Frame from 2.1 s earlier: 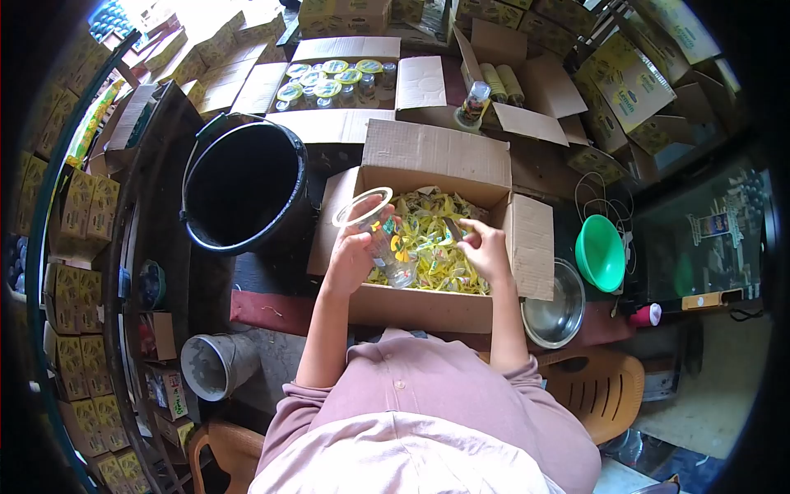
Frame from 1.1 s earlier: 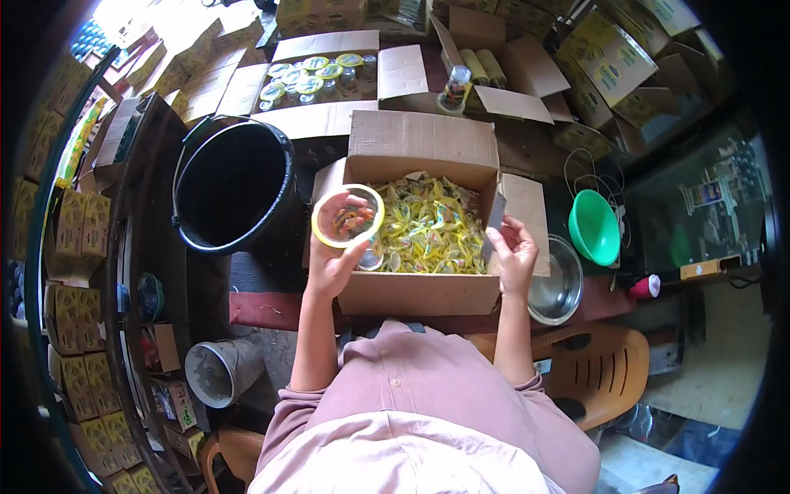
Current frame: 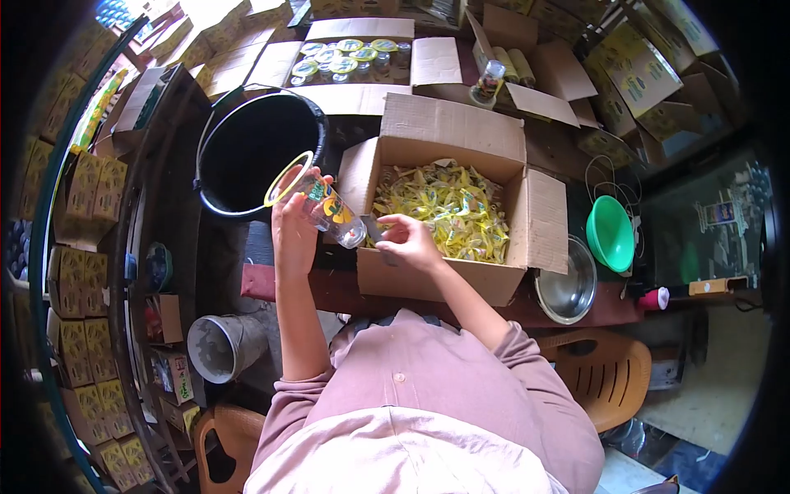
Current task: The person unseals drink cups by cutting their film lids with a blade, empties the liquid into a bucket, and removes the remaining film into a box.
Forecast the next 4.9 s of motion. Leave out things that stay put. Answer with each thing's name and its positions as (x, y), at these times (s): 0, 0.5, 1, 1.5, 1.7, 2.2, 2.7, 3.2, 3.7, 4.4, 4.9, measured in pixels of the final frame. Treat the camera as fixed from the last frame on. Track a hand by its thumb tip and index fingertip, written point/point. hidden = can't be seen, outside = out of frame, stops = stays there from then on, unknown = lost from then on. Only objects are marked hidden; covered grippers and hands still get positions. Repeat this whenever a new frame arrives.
clear printed plastic cup with pale rim: (320, 205) (317, 207) (359, 191) (276, 164) (274, 151) (423, 54) (494, 77) stops
clear lemon drink cup with yellow film: (381, 63) (381, 63) (381, 63) (381, 63) (381, 63) (381, 63) (381, 63) (381, 63) (381, 63) (384, 66) (382, 39)
left hand: (296, 193)/(301, 166) (293, 192)/(309, 173) (339, 174)/(352, 159) (251, 180)/(279, 149) (251, 201)/(286, 184) (232, 172)/(228, 166) (257, 165)/(249, 162) (257, 164)/(250, 165) (265, 166)/(256, 157) stops
right hand: (378, 246)/(379, 223) (395, 211)/(393, 207) (439, 228)/(434, 202) (281, 180)/(272, 136) (281, 152)/(275, 126) (443, 52)/(453, 35) (489, 70)/(508, 56) (477, 91)/(492, 84) (419, 65)/(421, 56) (378, 65)/(386, 54) (380, 47)/(387, 30)

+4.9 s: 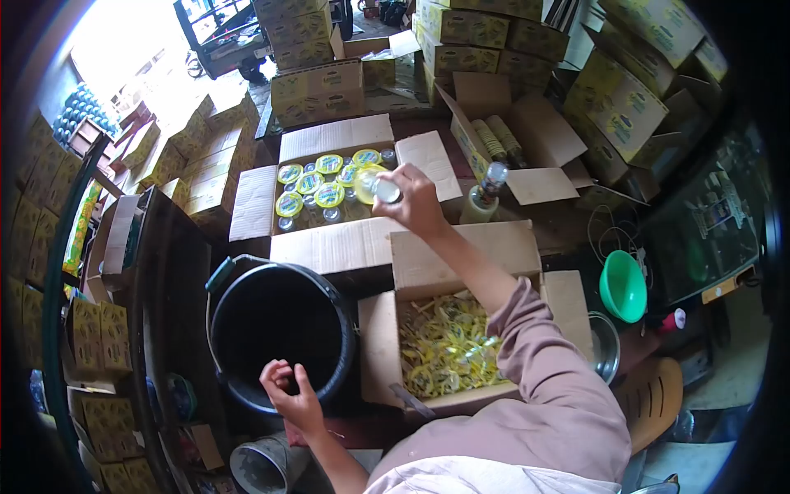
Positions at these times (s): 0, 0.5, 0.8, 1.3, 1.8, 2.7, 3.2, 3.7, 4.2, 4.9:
flat metal blade: (412, 401) (412, 401) (412, 401) (409, 382) (473, 387) (286, 381) (290, 382) (296, 378) (316, 354) (269, 367)
clear lemon drink cup with yellow film: (377, 186) (373, 437) (334, 472) (332, 456) (341, 396) (292, 375) (293, 376) (293, 373) (280, 363) (276, 364)
left hand: (295, 369)/(279, 364) (338, 434)/(355, 405) (305, 486)/(302, 456) (346, 461)/(320, 447) (370, 410)/(331, 387) (315, 384)/(294, 362) (316, 386)/(295, 362) (315, 382)/(290, 359) (306, 370)/(276, 351) (297, 363)/(253, 357)
right hand: (378, 201)/(381, 177) (438, 462)/(426, 467) (440, 398)/(443, 377) (414, 391)/(411, 372) (477, 394)/(480, 374) (314, 385)/(288, 380) (318, 388)/(293, 381) (328, 382)/(302, 378) (349, 353)/(325, 351) (288, 372)/(271, 363)

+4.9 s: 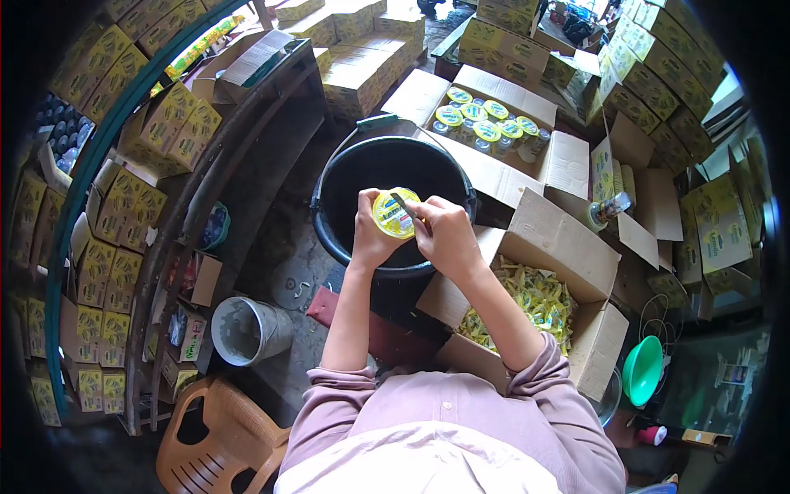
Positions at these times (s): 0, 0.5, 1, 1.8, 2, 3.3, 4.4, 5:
flat metal blade: (405, 206) (400, 206) (403, 211) (404, 214) (402, 214) (440, 246) (483, 331) (496, 343)
clear lemon drink cup with yellow film: (396, 215) (397, 215) (400, 216) (401, 216) (399, 216) (406, 218) (365, 199) (354, 190)
left hand: (418, 224)/(383, 195) (416, 223)/(384, 195) (417, 225)/(386, 196) (421, 227)/(389, 195) (420, 228)/(386, 195) (421, 232)/(394, 199) (384, 210)/(392, 204) (358, 215)/(379, 183)
right hand: (418, 221)/(409, 204) (415, 224)/(405, 208) (414, 228)/(406, 215) (424, 230)/(412, 218) (423, 228)/(411, 217) (456, 258)/(443, 246) (481, 341)/(491, 325) (495, 354)/(505, 336)

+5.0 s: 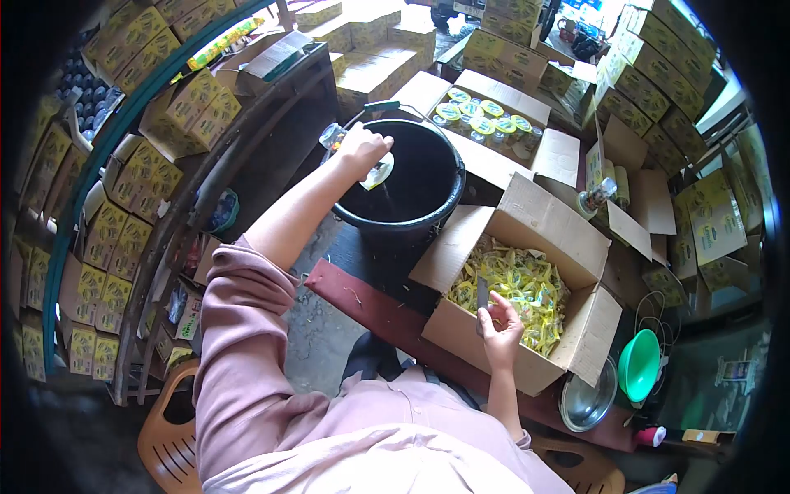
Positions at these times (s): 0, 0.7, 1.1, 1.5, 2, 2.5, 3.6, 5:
flat metal blade: (483, 300) (519, 313) (527, 310) (526, 301) (530, 299) (532, 300) (535, 298) (549, 275)
clear lemon drink cup with yellow film: (357, 154) (373, 184) (374, 185) (382, 179) (387, 173) (386, 201) (424, 186) (521, 283)
left hand: (359, 177)/(379, 150) (386, 201)/(379, 181) (386, 208)/(378, 188) (390, 195)/(387, 166) (390, 179)/(395, 153) (386, 214)/(384, 198) (427, 181)/(426, 158) (519, 313)/(532, 272)
right hand: (481, 310)/(491, 293) (518, 326)/(527, 310) (524, 324)/(536, 308) (523, 313)/(539, 294) (528, 313)/(540, 295) (529, 312)/(544, 294) (528, 310)/(542, 293) (560, 285)/(561, 278)

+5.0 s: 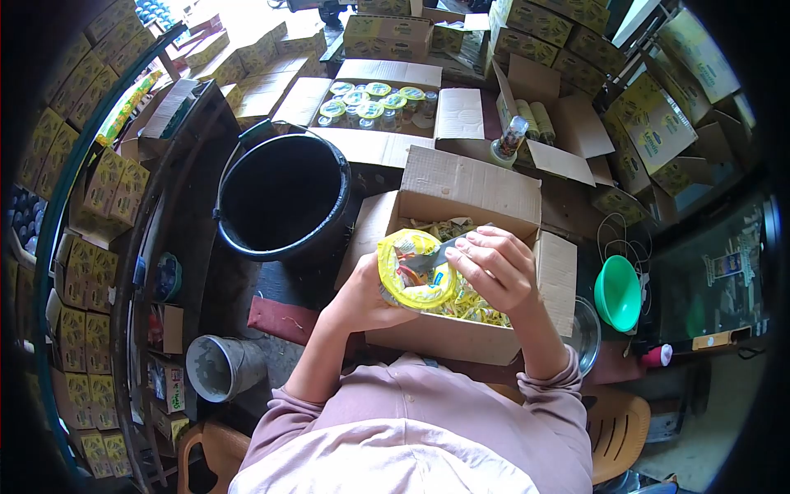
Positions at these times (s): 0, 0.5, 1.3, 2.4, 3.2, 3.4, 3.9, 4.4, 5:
flat metal blade: (438, 256) (459, 250) (453, 235) (410, 249) (458, 214) (452, 217) stops
clear lemon drink cup with yellow film: (413, 272) (433, 282) (422, 278) (382, 300) (426, 241) (422, 240) (428, 241) (428, 250) (421, 250)
left hand: (423, 306)/(422, 257) (434, 324)/(448, 289) (408, 287)/(442, 247) (368, 347)/(390, 340) (435, 269)/(420, 218) (426, 272)/(419, 221) (428, 277)/(431, 226) (423, 286)/(438, 236) (413, 286)/(439, 266)
right hand: (458, 261)/(453, 254) (458, 267)/(449, 244) (457, 249)/(455, 221) (414, 275)/(405, 239) (453, 238)/(443, 212) (454, 236)/(447, 198) (456, 235)/(451, 199) (454, 240)/(454, 224) (449, 234)/(448, 220)

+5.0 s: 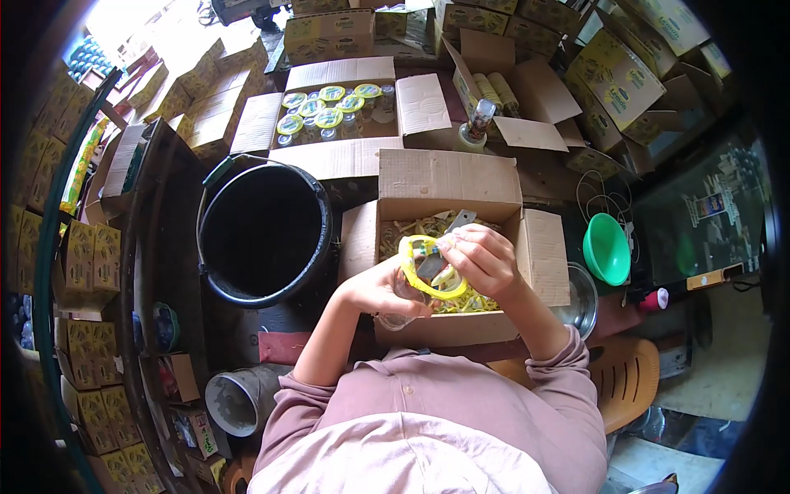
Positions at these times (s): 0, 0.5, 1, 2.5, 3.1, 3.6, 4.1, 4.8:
flat metal blade: (446, 245) (437, 229) hidden (439, 250) (422, 261) (426, 239) (428, 244) (426, 245)
clear lemon drink cup with yellow film: (423, 278) (422, 283) (413, 286) (372, 256) (373, 256) (385, 261) stops
left hand: (423, 316)/(442, 288) (400, 314)/(443, 297) (403, 329)/(430, 291) (405, 282)/(355, 225) (410, 284)/(344, 233) (421, 286)/(356, 241) (417, 290)/(357, 237) (413, 301)/(360, 234)
right hand: (447, 257)/(445, 246) (439, 240)/(439, 230) (484, 274)/(462, 234) (432, 266)/(442, 252) (416, 271)/(422, 265) (422, 257)/(426, 242) (427, 259)/(429, 249) (430, 263)/(428, 248)

